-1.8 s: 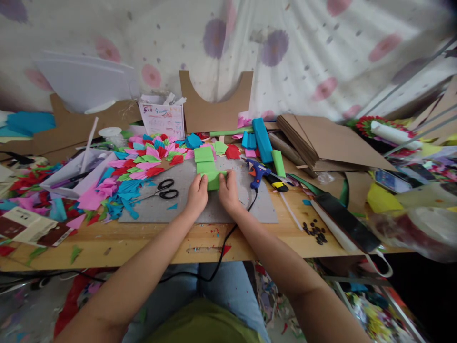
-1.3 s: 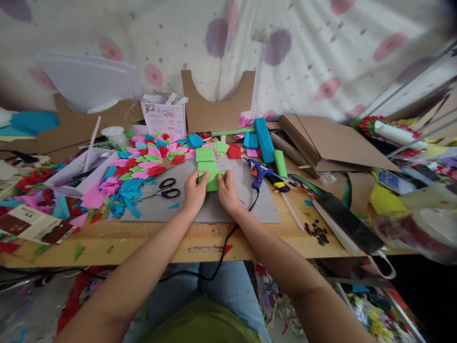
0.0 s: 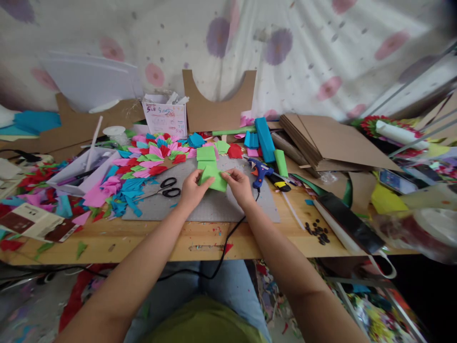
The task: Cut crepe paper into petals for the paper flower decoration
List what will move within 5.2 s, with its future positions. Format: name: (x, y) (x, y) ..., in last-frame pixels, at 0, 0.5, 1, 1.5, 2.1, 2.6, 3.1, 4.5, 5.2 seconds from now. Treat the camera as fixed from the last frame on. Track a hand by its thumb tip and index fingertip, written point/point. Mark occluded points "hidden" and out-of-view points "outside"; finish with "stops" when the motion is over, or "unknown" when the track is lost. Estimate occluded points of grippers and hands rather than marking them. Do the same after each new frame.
left hand: (213, 177)/(210, 177) (215, 179)/(212, 186) (214, 181)/(210, 177) (215, 185)/(210, 171) (213, 186)/(215, 178) (215, 186)/(218, 180) (214, 187)/(215, 184) (205, 177)/(207, 172) (204, 174)/(204, 177)
right hand: (222, 174)/(223, 178) (231, 168)/(232, 170) (229, 170)/(229, 171) (227, 174)/(228, 175) (223, 181)/(222, 181) (221, 184)/(220, 184) (221, 184)/(220, 185) (214, 180)/(209, 179) (217, 175)/(213, 180)

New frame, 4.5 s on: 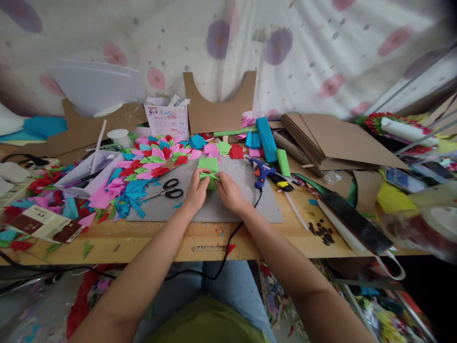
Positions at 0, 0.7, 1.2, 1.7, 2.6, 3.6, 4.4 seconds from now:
green crepe paper strip: (209, 172) (210, 175) (211, 175) (212, 174) (223, 177) (216, 177) (218, 186)
left hand: (207, 178)/(208, 173) (206, 175)/(206, 178) (205, 172)/(203, 177) (218, 178)/(212, 174) (221, 183)/(215, 186) (207, 177)/(214, 179) (220, 178)/(221, 170)
right hand: (215, 181)/(211, 180) (219, 176)/(215, 181) (219, 173)/(214, 175) (222, 172)/(224, 177) (236, 167)/(235, 172) (238, 164)/(230, 178) (224, 178)/(219, 177)

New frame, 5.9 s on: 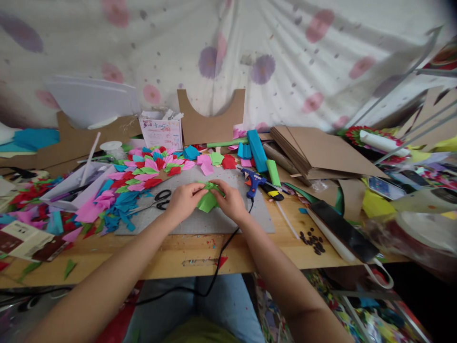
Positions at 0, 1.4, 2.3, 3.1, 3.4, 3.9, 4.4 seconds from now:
right hand: (212, 190)/(208, 183) (209, 190)/(210, 191) (216, 185)/(216, 190) (209, 185)/(208, 183) (209, 188)/(209, 186) (211, 187)/(212, 187) (210, 187)/(210, 179)

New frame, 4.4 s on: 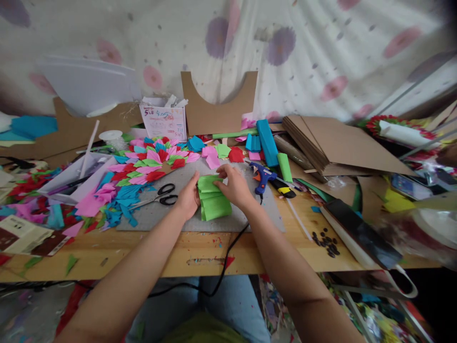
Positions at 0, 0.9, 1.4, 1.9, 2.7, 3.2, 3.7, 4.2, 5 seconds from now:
green crepe paper strip: (214, 198) (212, 197) (216, 194) (214, 194) (213, 192) (213, 184) (207, 185) (197, 181) (144, 156)
left hand: (203, 173)/(213, 179) (214, 183)/(209, 177) (217, 185)/(214, 186) (218, 179)/(214, 174) (218, 176)/(218, 179) (213, 169)/(214, 168) (207, 173)/(207, 169) (193, 162)/(190, 162) (150, 143)/(147, 141)
right hand: (217, 183)/(216, 174) (213, 176)/(215, 179) (221, 171)/(222, 175) stops

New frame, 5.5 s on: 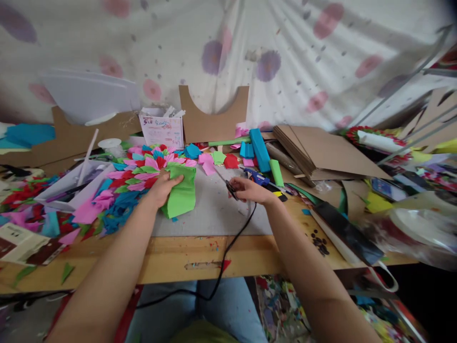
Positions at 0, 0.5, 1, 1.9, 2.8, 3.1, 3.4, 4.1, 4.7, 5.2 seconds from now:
green crepe paper strip: (181, 191) (183, 194) (184, 196) (190, 198) (189, 196) (192, 196) (192, 197) (194, 198) stops
black-handled scissors: (228, 185) (225, 187) (224, 190) (220, 189) stops
left hand: (186, 176)/(184, 174) (188, 182)/(187, 181) (190, 183)/(190, 183) (198, 188)/(197, 186) (197, 186)/(194, 184) (201, 186)/(199, 185) (201, 186)/(198, 185) (204, 190)/(201, 190) (205, 193)/(201, 192) (207, 194)/(202, 195)
right hand: (232, 195)/(229, 190) (237, 186)/(229, 210) (232, 188)/(227, 212) (232, 183)/(221, 213) (233, 183)/(226, 207) (232, 180)/(226, 202) (231, 185)/(225, 204) stops

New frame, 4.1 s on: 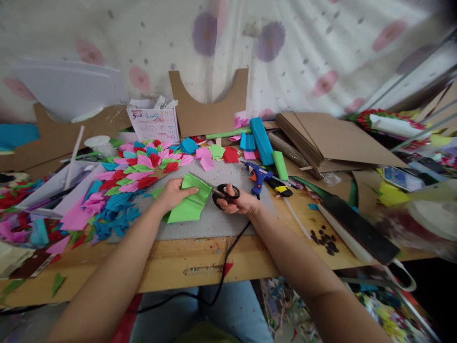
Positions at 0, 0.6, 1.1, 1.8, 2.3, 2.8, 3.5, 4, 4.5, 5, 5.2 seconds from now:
green crepe paper strip: (191, 198) (191, 200) (192, 202) (181, 195) (182, 197) (185, 198) (188, 201) (187, 199) (190, 201) stops
black-handled scissors: (214, 189) (215, 190) (212, 189) (224, 194) (222, 194) (216, 190) (212, 193) (213, 189) stops
left hand: (200, 190)/(198, 189) (202, 192)/(198, 191) (204, 193)/(199, 194) (183, 181)/(182, 179) (188, 185)/(187, 182) (193, 188)/(191, 185) (198, 192)/(196, 189) (197, 190)/(195, 188) (201, 193)/(198, 191) stops
right hand: (231, 184)/(224, 205) (232, 187)/(226, 204) (231, 185)/(223, 206) (247, 189)/(234, 216) (241, 185)/(232, 216) (236, 183)/(228, 208) (232, 188)/(222, 211) (228, 185)/(225, 204) (227, 185)/(223, 203) stops

